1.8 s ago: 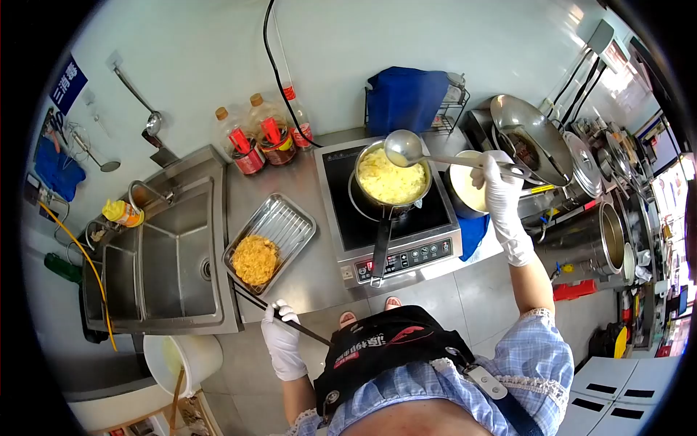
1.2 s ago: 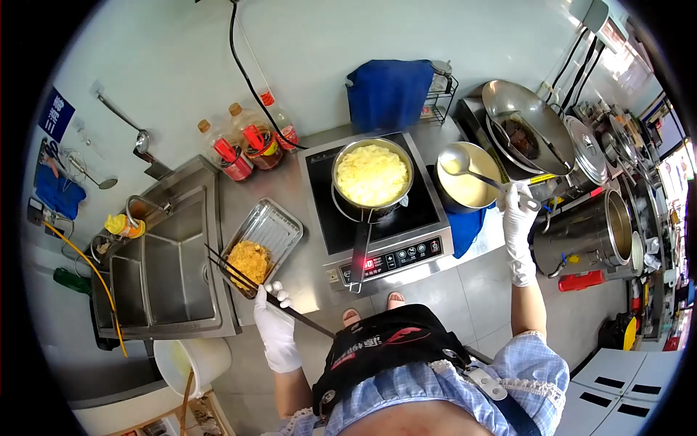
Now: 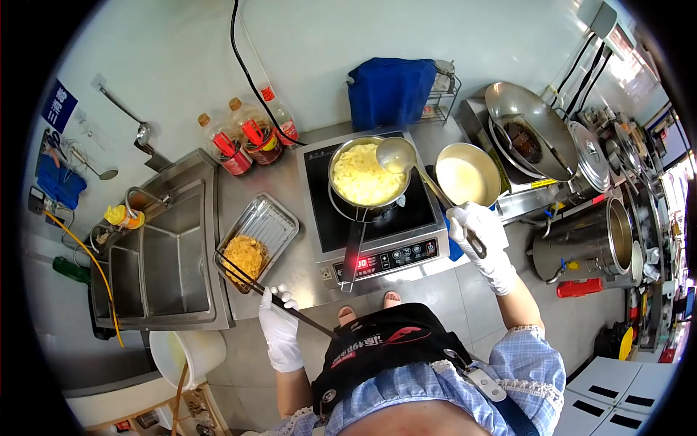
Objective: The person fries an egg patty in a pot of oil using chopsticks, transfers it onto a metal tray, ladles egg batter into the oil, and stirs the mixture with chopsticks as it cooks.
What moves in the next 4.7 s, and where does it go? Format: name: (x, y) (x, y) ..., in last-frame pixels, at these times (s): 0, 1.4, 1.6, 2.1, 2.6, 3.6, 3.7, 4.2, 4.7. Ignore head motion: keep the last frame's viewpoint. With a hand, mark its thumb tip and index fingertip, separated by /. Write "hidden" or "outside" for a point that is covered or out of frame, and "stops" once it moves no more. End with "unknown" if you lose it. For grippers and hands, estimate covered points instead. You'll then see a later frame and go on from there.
metal ladle: (425, 179) (431, 182) (451, 174) (484, 193) (485, 200) stops
pair of long dark chopsticks: (272, 300) (285, 300) (288, 297) (321, 273) (383, 261) (368, 256) (393, 255) (442, 199) (399, 201)
left hand: (266, 286)/(273, 292) (277, 287)/(285, 292) (277, 283)/(289, 288) (300, 257)/(313, 265) (361, 238)/(377, 249) (359, 247)/(379, 245) (355, 252)/(376, 243) (279, 275)/(292, 273) (278, 273)/(292, 270)
right hand: (454, 224)/(451, 213) (457, 227)/(458, 215) (506, 183)/(496, 187) (494, 203)/(494, 199) (480, 247)/(476, 250) (396, 270)/(387, 262) (421, 262)/(403, 256) (470, 219)/(467, 210) (410, 220)/(410, 206)

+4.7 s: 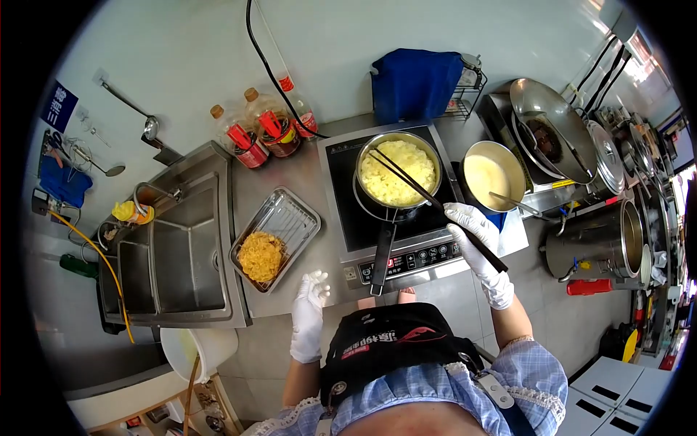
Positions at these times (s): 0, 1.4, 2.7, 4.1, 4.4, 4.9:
pair of long dark chopsticks: (438, 207) (456, 184) (461, 192) (460, 206) (463, 210) (447, 201)
right hand: (449, 227)/(450, 213) (502, 176)/(493, 175) (481, 215)/(477, 203) (476, 230)/(474, 217) (477, 235)/(476, 222) (462, 223)/(458, 212)

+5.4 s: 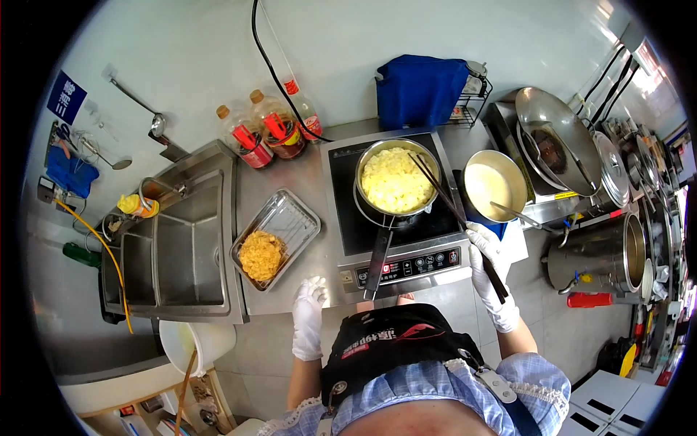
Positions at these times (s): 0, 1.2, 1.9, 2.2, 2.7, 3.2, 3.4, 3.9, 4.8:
pair of long dark chopsticks: (458, 220) (462, 208) (479, 249) (464, 255) (421, 248) (465, 218) (451, 191) (496, 193) (479, 207)
round egg patty: (396, 180) (392, 180) (370, 188) (366, 193) (390, 185) (381, 186) (393, 180) (383, 183) (388, 183)
left hand: (303, 280)/(316, 278) (387, 262)/(390, 269) (387, 272)/(388, 276) (388, 274)/(388, 277) (388, 271)/(388, 277) (388, 269)/(387, 275) (389, 266)/(388, 274) (389, 261)/(389, 270) (342, 273)/(353, 273)
right hand: (471, 244)/(469, 232) (491, 232)/(487, 222) (503, 278)/(508, 263) (467, 288)/(474, 265) (429, 285)/(417, 270) (476, 219)/(470, 210) (500, 194)/(488, 190) (534, 179)/(522, 179) (494, 225)/(496, 213)

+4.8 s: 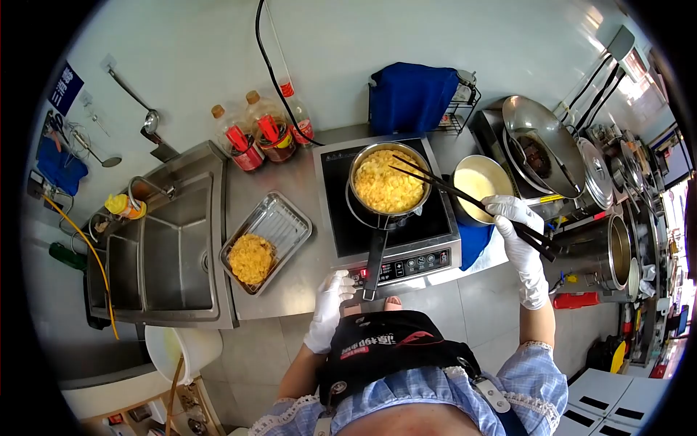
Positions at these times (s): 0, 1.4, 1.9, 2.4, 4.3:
pair of long dark chopsticks: (475, 203) (436, 203) (445, 222) (425, 231) (426, 232)
left hand: (337, 273)/(347, 274) (327, 274)/(338, 275) (323, 276)/(333, 277) stops
right hand: (489, 219)/(490, 209) (446, 226)/(444, 209) (451, 255)/(454, 240) (425, 268)/(424, 251) (425, 266)/(424, 251)

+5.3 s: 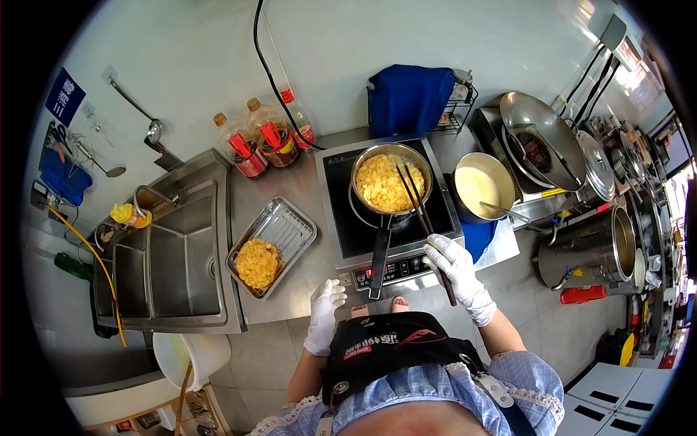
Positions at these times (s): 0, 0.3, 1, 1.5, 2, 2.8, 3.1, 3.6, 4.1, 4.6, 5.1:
pair of long dark chopsticks: (427, 230) (427, 230) (454, 226) (424, 227) (425, 226) (446, 226) (439, 226) (440, 214) (469, 207) (487, 214) (478, 214)
left hand: (327, 281)/(338, 282) (328, 282)/(338, 281) (326, 282)/(337, 283) (327, 281)/(337, 282) (327, 280)/(337, 281) (327, 279)/(337, 279) (329, 278)/(339, 279) (330, 283)/(340, 283) (378, 259)/(383, 264) (388, 257)/(391, 265) (389, 258)/(391, 265)
right hand: (428, 263)/(427, 247) (429, 263)/(427, 247) (459, 255)/(462, 243) (425, 257)/(425, 243) (429, 256)/(427, 244) (453, 256)/(456, 245) (449, 251)/(448, 240) (455, 236)/(452, 224) (518, 219)/(505, 214) (543, 213)/(531, 213) (541, 208)/(534, 207)

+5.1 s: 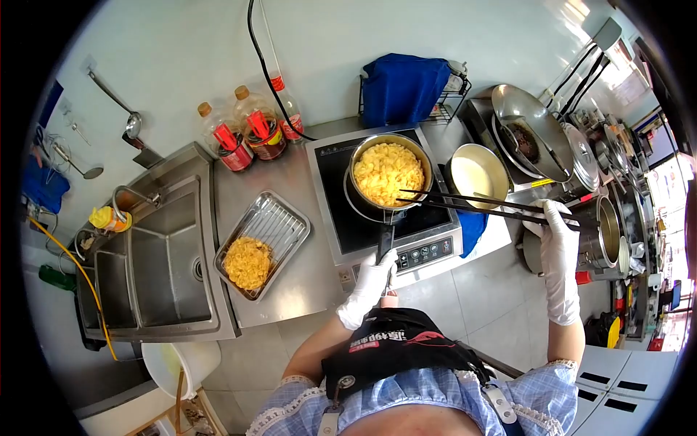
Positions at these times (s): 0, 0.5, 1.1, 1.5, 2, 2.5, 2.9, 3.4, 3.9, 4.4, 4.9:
pair of long dark chopsticks: (490, 207) (507, 204) (501, 194) (471, 223) (454, 214) (463, 212) (481, 202) (495, 192) stops
round egg patty: (388, 174) (387, 179) (389, 185) (390, 178) (393, 173) (397, 171) (414, 156) (424, 145) stops
steel saucepan with black handle: (390, 173) (391, 178) (394, 183) (395, 179) (396, 173) (398, 171) (401, 170) stops
left hand: (394, 253)/(397, 260) (394, 260)/(396, 266) (396, 264)/(396, 271) (399, 261)/(399, 267) (401, 255)/(402, 260) (400, 252)/(403, 257) (396, 245)/(398, 254) (366, 242)/(377, 246) (340, 280)/(353, 282) (333, 296)/(345, 295) (334, 298)/(347, 297)
right hand: (551, 203)/(543, 202) (555, 185)/(546, 190) (529, 168)/(522, 176) (501, 218)/(490, 216) (481, 217)/(472, 209) (489, 216)/(480, 209) (509, 208)/(503, 200) (524, 200)/(515, 189) (524, 195)/(511, 187) (523, 195)/(509, 183) (524, 195)/(511, 182)

